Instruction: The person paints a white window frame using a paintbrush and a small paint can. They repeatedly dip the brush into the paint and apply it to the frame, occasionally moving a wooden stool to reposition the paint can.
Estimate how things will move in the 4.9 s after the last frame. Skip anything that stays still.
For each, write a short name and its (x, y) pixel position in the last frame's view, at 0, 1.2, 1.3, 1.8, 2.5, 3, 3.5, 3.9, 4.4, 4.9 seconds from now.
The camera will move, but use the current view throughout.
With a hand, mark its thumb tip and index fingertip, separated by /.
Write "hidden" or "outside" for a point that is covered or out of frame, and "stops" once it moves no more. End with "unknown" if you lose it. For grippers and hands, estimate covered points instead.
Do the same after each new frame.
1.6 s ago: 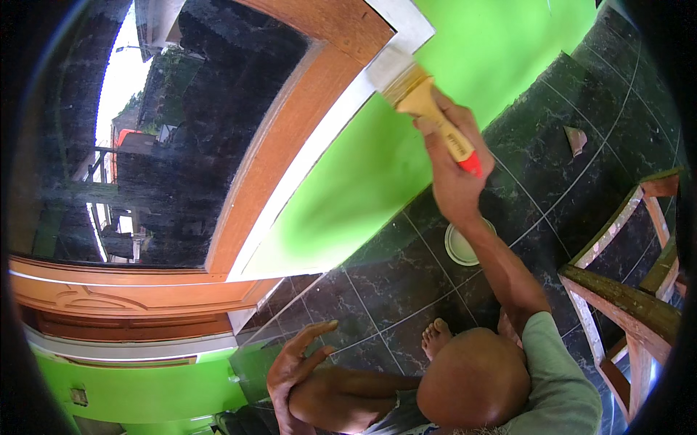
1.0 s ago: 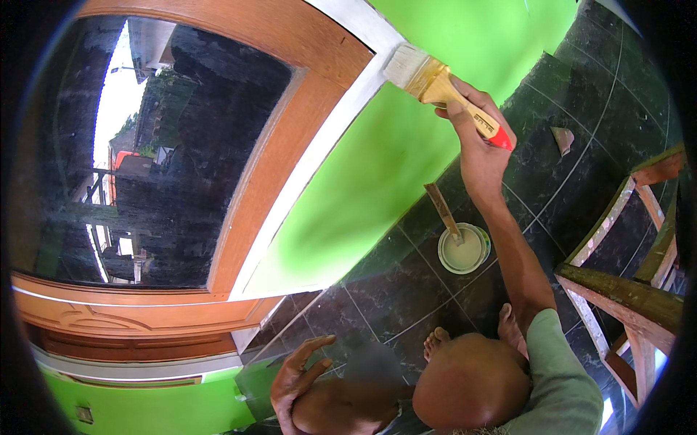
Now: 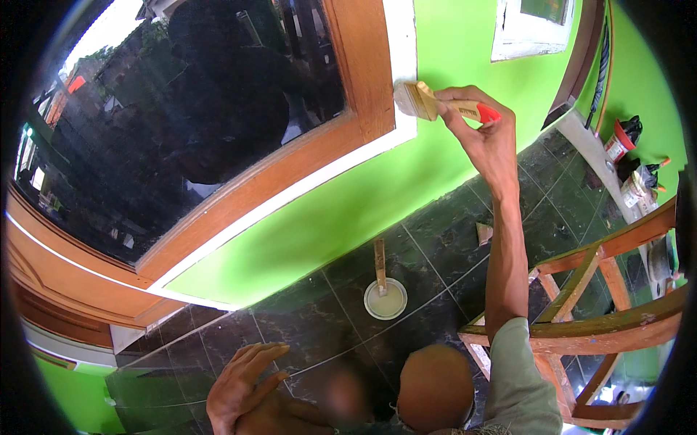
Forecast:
paintbrush with red-tipped wooden handle: (438, 107) (453, 26) (454, 23) (450, 77) (446, 114) (454, 50) (453, 79) (446, 125) (450, 46) (444, 226)
left hand: (287, 378)/(283, 349) (289, 363)/(287, 334) stops
right hand: (444, 108)/(441, 97) (464, 46)/(464, 26) (462, 46)/(465, 24) (447, 78)/(447, 72) (450, 120)/(449, 110) (462, 72)/(465, 52) (455, 81)/(453, 72) (448, 133)/(448, 119) (458, 65)/(460, 44) (451, 226)/(453, 221)

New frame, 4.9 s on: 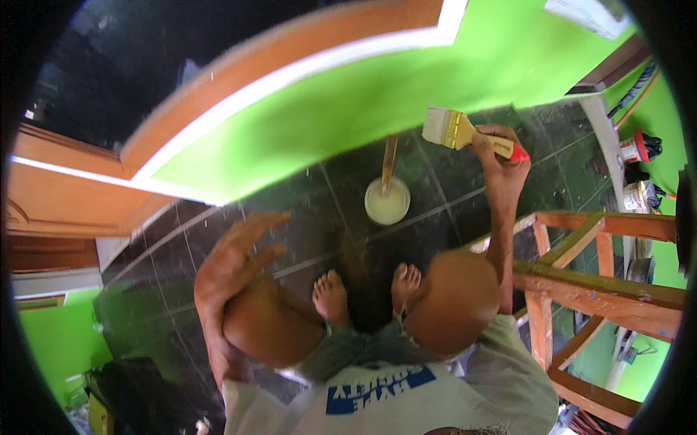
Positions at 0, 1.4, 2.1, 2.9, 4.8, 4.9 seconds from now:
paintbrush with red-tipped wooden handle: (468, 134) (425, 204) (484, 127) outside hidden hidden
left hand: (278, 254)/(281, 219) (280, 259)/(281, 221) (283, 240)/(282, 208) (279, 230)/(277, 203) (285, 227)/(284, 200) (284, 228)/(283, 201)
right hand: (477, 136)/(479, 132) (441, 199)/(434, 201) (501, 133)/(496, 123) outside unknown

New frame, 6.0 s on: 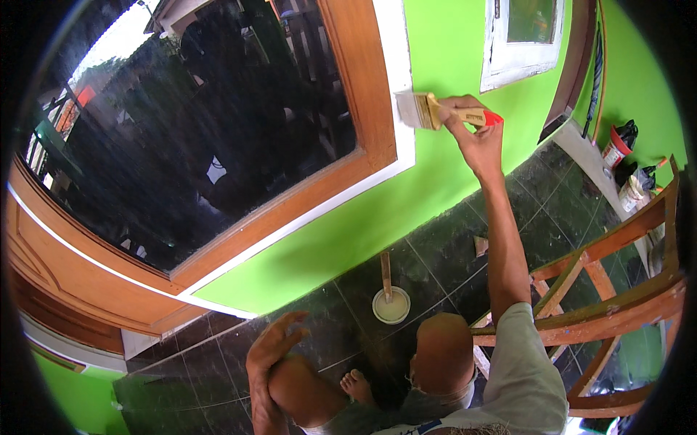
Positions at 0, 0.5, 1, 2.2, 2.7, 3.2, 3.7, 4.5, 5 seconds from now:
paintbrush with red-tipped wooden handle: (442, 112) (446, 22) (448, 28) (437, 131) (452, 51) (447, 102) (435, 131) (434, 166) (443, 136)
right hand: (441, 106)/(441, 98) (441, 28)/(443, 10) (446, 34)/(446, 21) (440, 140)/(437, 125) (447, 64)/(448, 45) (446, 107)/(440, 93) (437, 141)/(436, 124) (437, 173)/(435, 159) (444, 146)/(446, 131)

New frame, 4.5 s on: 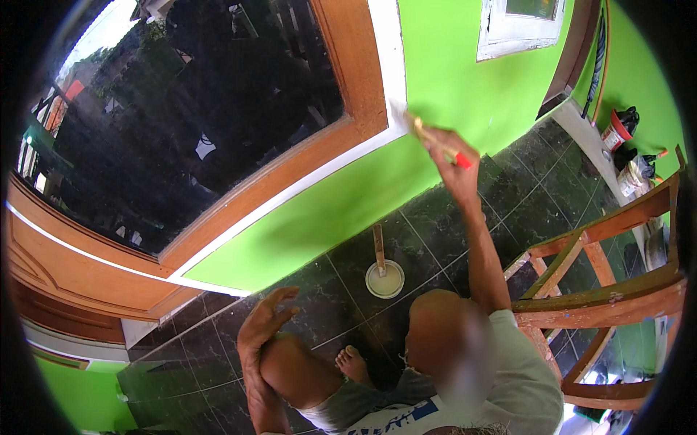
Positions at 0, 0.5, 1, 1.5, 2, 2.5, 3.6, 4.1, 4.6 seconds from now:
paintbrush with red-tipped wooden handle: (429, 135) (439, 102) (433, 214) (430, 232) (391, 274) (391, 276) stops
left hand: (299, 311)/(297, 289) (298, 310)/(297, 291) (304, 307)/(301, 286) (313, 315)/(320, 294) (366, 327)/(365, 310) (363, 335)/(363, 321) (362, 340)/(364, 328) (372, 351)/(372, 343) (375, 370)/(375, 364)
right hand: (432, 142)/(430, 127) (439, 114)/(441, 97) (442, 212)/(438, 209) (456, 233)/(439, 230) (408, 272)/(402, 269) (421, 275)/(424, 272) (431, 298)/(426, 300) (412, 329)/(416, 318) (409, 356)/(404, 343)

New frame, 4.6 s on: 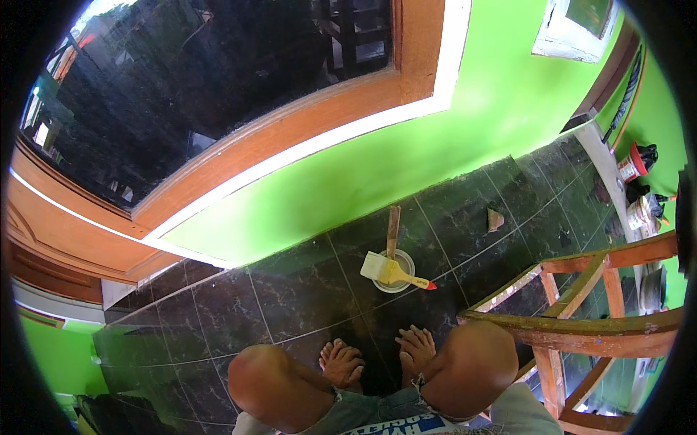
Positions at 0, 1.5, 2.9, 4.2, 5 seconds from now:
left hand: (362, 368)/(363, 361) (391, 300)/(385, 262) outside/(327, 422) unknown
right hand: (401, 357)/(398, 343) (391, 297)/(407, 265) unknown

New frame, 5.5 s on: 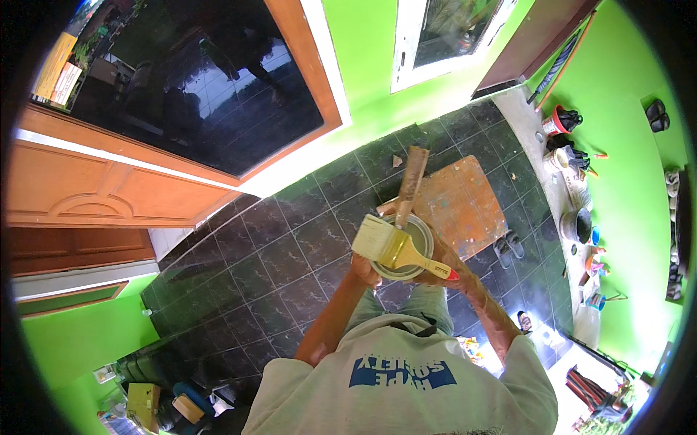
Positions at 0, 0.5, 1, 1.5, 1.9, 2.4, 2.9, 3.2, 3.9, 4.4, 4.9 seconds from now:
paintbrush with red-tipped wooden handle: (401, 250) (401, 250) (401, 250) (401, 250) (401, 250) (401, 250) (401, 250) (401, 250) (441, 149) (471, 119) (462, 128)
small paint can with wooden stick: (401, 247) (497, 214) (505, 196) (504, 186) (479, 126) stops
paint-spattered wooden stool: (455, 209) (455, 209) (455, 209) (455, 209) (436, 229) (435, 221) (428, 188) (421, 172) (419, 169) (419, 165) (422, 163)
left hand: (362, 233)/(383, 225) (431, 219)/(437, 213) (442, 212)/(437, 205) (440, 217)/(431, 208) (409, 216)/(403, 219) (407, 204)/(400, 206) (399, 168)/(396, 170) (389, 153)/(389, 157) (415, 188)/(400, 183) stops
right hand: (419, 255)/(426, 229) (467, 242)/(471, 216) (477, 239)/(478, 214) (478, 229)/(480, 205) (475, 193)/(470, 191) (472, 184)/(468, 183) (463, 151)/(459, 152) (455, 134)/(452, 137) (483, 152)/(474, 157) (502, 117)/(497, 119) (473, 119)/(471, 120)

